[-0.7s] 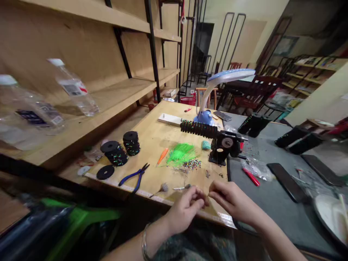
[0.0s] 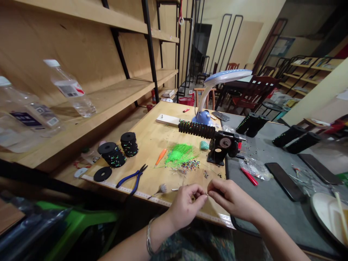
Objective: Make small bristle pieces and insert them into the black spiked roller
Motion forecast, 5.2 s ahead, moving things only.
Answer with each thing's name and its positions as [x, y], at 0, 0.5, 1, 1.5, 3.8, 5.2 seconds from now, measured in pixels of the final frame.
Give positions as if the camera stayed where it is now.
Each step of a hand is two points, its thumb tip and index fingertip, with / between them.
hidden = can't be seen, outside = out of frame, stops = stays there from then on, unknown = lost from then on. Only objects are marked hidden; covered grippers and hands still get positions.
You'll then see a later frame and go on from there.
black winder crank handle: [239, 157] [239, 157] [239, 157] [239, 157] [243, 164] [256, 145]
left hand: [206, 195]/[207, 199] [206, 198]/[203, 202] [209, 194]/[208, 197] [207, 195]/[205, 198] [214, 182]/[210, 187] [217, 138]/[216, 140]
right hand: [209, 192]/[210, 197] [212, 186]/[212, 193] [211, 188]/[211, 194] [211, 185]/[210, 191] [247, 167]/[240, 164] [255, 146]/[249, 141]

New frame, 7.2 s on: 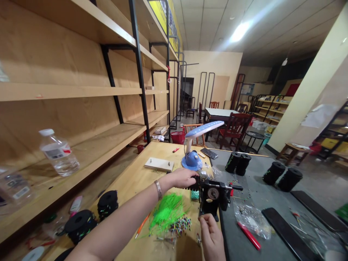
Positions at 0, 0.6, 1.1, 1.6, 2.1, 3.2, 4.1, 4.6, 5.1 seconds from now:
left hand: [196, 179]/[198, 177] [202, 178]/[200, 179] [205, 175]/[200, 177] [205, 186]/[198, 182] [207, 181]/[199, 181] [204, 179]/[198, 182] [205, 178]/[200, 179] [204, 182]/[198, 182] [203, 181]/[199, 182]
right hand: [201, 217]/[199, 226] [197, 206]/[195, 213] [200, 197]/[197, 201] [198, 194]/[196, 198] [199, 191]/[196, 194] [200, 191]/[198, 196] [200, 186]/[198, 191] [202, 185]/[200, 192] [202, 190]/[201, 197]

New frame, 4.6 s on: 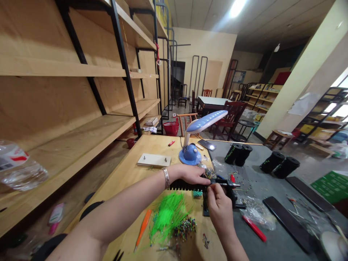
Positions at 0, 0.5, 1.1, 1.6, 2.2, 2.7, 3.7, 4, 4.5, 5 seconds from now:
right hand: [209, 187]/[208, 194] [210, 193]/[208, 200] [212, 253]/[211, 250] [196, 240]/[194, 243] [199, 224]/[198, 233] [212, 187]/[210, 188] [211, 187]/[210, 187] [210, 186]/[209, 186] stops

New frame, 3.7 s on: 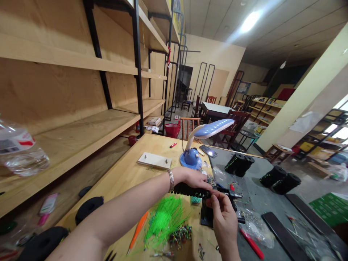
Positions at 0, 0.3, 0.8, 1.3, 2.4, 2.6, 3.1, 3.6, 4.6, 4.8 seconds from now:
right hand: [213, 195]/[212, 195] [212, 194]/[211, 194] [211, 194]/[209, 193] [210, 194]/[208, 193] [210, 198]/[206, 202] [210, 199]/[205, 202] [207, 201]/[205, 204] [208, 197]/[209, 199] [206, 197]/[205, 197] [206, 197]/[204, 198]

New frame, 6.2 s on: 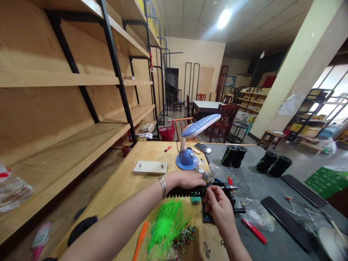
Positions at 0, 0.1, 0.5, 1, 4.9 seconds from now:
right hand: [208, 188]/[207, 193] [206, 186]/[206, 192] [202, 196]/[204, 197] [204, 193]/[202, 198] unknown

